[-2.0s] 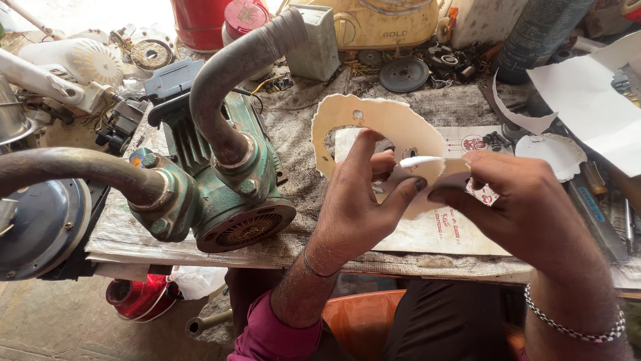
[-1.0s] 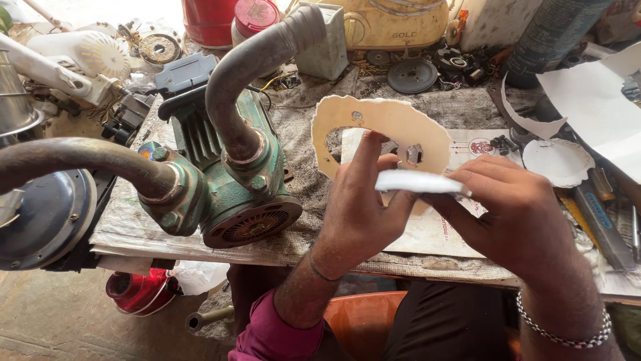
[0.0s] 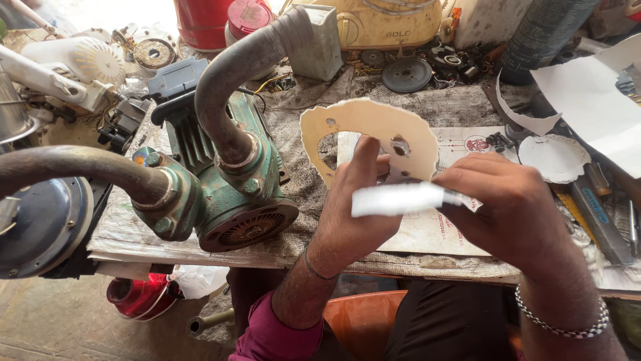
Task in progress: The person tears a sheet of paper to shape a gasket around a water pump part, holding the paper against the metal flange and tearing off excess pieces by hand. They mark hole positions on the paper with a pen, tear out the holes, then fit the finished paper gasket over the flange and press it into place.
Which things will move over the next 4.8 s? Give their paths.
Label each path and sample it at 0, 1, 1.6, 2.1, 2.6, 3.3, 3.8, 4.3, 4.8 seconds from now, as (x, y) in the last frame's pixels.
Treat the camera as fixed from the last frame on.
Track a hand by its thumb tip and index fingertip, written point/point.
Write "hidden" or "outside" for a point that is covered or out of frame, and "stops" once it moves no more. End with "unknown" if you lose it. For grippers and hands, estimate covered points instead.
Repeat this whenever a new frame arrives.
paper gasket with holes: (369, 148) (369, 136) (367, 137) (370, 135) (385, 139) (386, 138) (387, 138) (380, 137) (388, 137)
long curved white paper strip: (411, 199) (413, 153) (387, 155) (390, 211) (399, 166) (402, 166) (403, 183) (406, 119) (403, 163)
left hand: (417, 185)/(400, 139) (419, 181)/(388, 128) (422, 179)/(394, 135) (423, 176)/(388, 133) (428, 181)/(398, 123) (435, 187)/(395, 144) (432, 175)/(395, 130) (433, 174)/(381, 133) (435, 175)/(382, 113)
right hand: (436, 204)/(435, 184) (427, 194)/(455, 177) (433, 191)/(445, 180) (445, 192)/(445, 180) (443, 192)/(451, 181) (451, 192)/(455, 177) (453, 190)/(460, 172) (438, 190)/(450, 166) (448, 188)/(457, 170)

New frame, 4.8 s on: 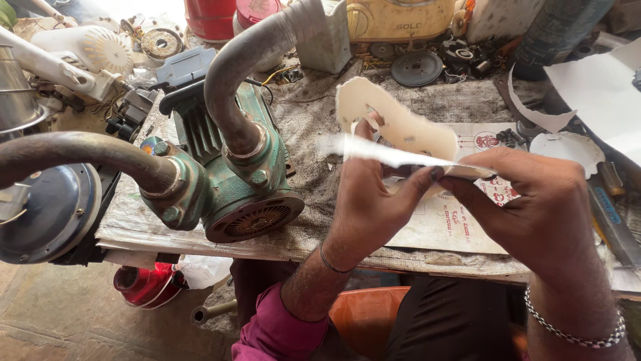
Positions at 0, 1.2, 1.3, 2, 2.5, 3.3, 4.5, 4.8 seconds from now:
long curved white paper strip: (406, 158) (384, 153) (395, 151) (380, 176) (388, 198) (393, 193) (395, 193) (394, 232)
left hand: (436, 170)/(385, 109) (431, 170)/(414, 149) (433, 173)/(420, 159) (437, 174)/(418, 153) (438, 174)/(415, 152) (432, 171)/(421, 135) (437, 171)/(420, 128) (440, 174)/(423, 143)
right hand: (449, 184)/(458, 166) (442, 177)/(452, 158) (445, 177)/(454, 158) (455, 184)/(459, 163) (471, 191)/(461, 161) (463, 189)/(458, 168) (459, 188)/(456, 164) (471, 196)/(456, 173)

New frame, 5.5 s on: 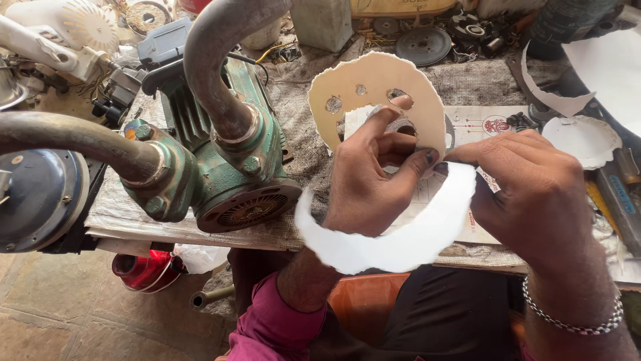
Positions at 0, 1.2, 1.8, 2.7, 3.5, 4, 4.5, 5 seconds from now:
paper gasket with holes: (377, 115) (377, 109) (394, 119) (397, 118) (413, 128) (440, 140) (448, 139) (460, 134)
long curved white paper strip: (396, 251) (480, 279) (490, 171) stops
left hand: (429, 158)/(409, 100) (423, 147)/(392, 87) (455, 165)/(425, 110) (443, 169)/(412, 100) (449, 183)/(451, 133) (453, 208)/(470, 171) (459, 208)/(473, 177) (400, 131)/(340, 68)
right hand: (462, 172)/(456, 155) (507, 249)/(495, 228) (495, 172)/(503, 146) (459, 184)/(535, 153) (523, 141)/(529, 105) (497, 165)/(517, 106) (506, 173)/(505, 115) (531, 146)/(528, 108)

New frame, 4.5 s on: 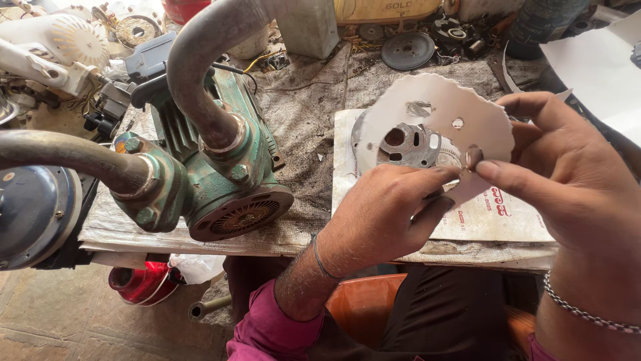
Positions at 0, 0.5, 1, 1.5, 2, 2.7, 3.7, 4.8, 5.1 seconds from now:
paper gasket with holes: (435, 138) (447, 133) (458, 138) (466, 153) (462, 146) (435, 115) (366, 92) (417, 115) (418, 117)
long curved white paper strip: (475, 167) (475, 167) (475, 167) (475, 167) (475, 167) (475, 167) (481, 103) (586, 53) (586, 53)
left hand: (449, 205)/(460, 174) (386, 132)/(325, 73) (393, 144)/(392, 106) (405, 155)/(411, 112) (395, 144)/(401, 105) (368, 125)/(355, 106) (332, 116)/(316, 118) (355, 119)/(345, 112) (357, 122)/(345, 114)
right hand: (492, 169)/(489, 113) (515, 142)/(510, 105) (490, 146)/(530, 78) (475, 145)/(530, 79) (512, 124)/(528, 77) (502, 131)/(536, 72) (513, 124)/(516, 110) (499, 163)/(537, 76) (501, 166)/(538, 83)

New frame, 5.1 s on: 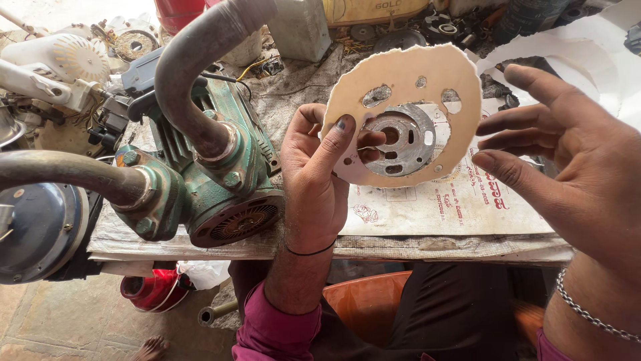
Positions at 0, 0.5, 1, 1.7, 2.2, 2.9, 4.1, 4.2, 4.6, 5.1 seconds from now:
paper gasket with holes: (401, 116) (416, 124) (421, 132) (422, 138) (427, 139) (370, 63) (364, 62) (356, 63) (361, 66) (351, 70)
yellow-handled screwdriver: hidden hidden hidden hidden hidden hidden hidden (613, 140) (613, 125) (613, 104)
large white paper sheet: (608, 66) (608, 66) (608, 66) (608, 66) (608, 66) (608, 66) (608, 66) (608, 66) outside (626, 68)
left hand: (343, 124)/(332, 117) (353, 124)/(345, 121) (359, 130)/(354, 124) (367, 137)/(360, 131) (371, 135)/(363, 132) (337, 135)/(321, 137) (328, 129)/(311, 124) (321, 129)/(302, 118) (325, 131)/(307, 128) (315, 130)/(298, 125)
right hand: (485, 158)/(515, 77) (476, 162)/(497, 86) (473, 163)/(492, 105) (470, 162)/(497, 110) (491, 142)/(512, 90) (518, 118)/(540, 81) (400, 207)/(413, 185) (433, 188)/(444, 166) (596, 146)/(612, 123) (613, 117)/(623, 101)

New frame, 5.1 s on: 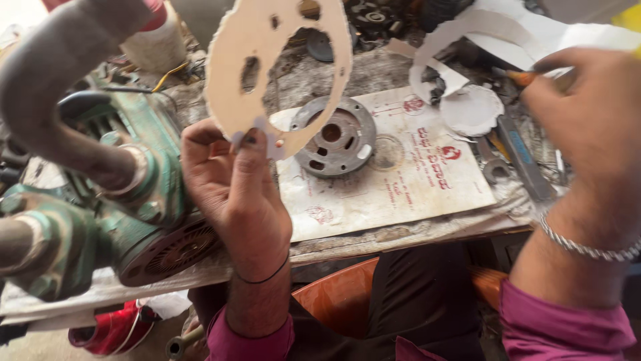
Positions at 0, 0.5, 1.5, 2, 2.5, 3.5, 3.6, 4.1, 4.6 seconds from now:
paper gasket with holes: (280, 68) (295, 70) (300, 72) (299, 74) (297, 75) (306, 88) (298, 101) (293, 132) (293, 132)
yellow-handled screwdriver: (531, 78) (389, 141) (406, 127) (372, 123) (364, 110) (365, 118) (361, 122) (365, 109) (374, 109)
left hand: (251, 137)/(232, 134) (251, 136)/(233, 135) (251, 140)/(233, 138) (247, 141)/(229, 140) (239, 141)/(224, 140) (274, 140)/(244, 123) (276, 142)/(244, 113) (334, 172)/(334, 160) (340, 176)/(346, 156)
right hand: (532, 89)/(538, 74) (375, 152)/(380, 133) (400, 128)/(407, 117) (371, 122)/(371, 117) (364, 92)/(367, 111) (368, 118)/(365, 109) (367, 123)/(365, 117) (369, 107)/(364, 106) (381, 90)/(374, 102)

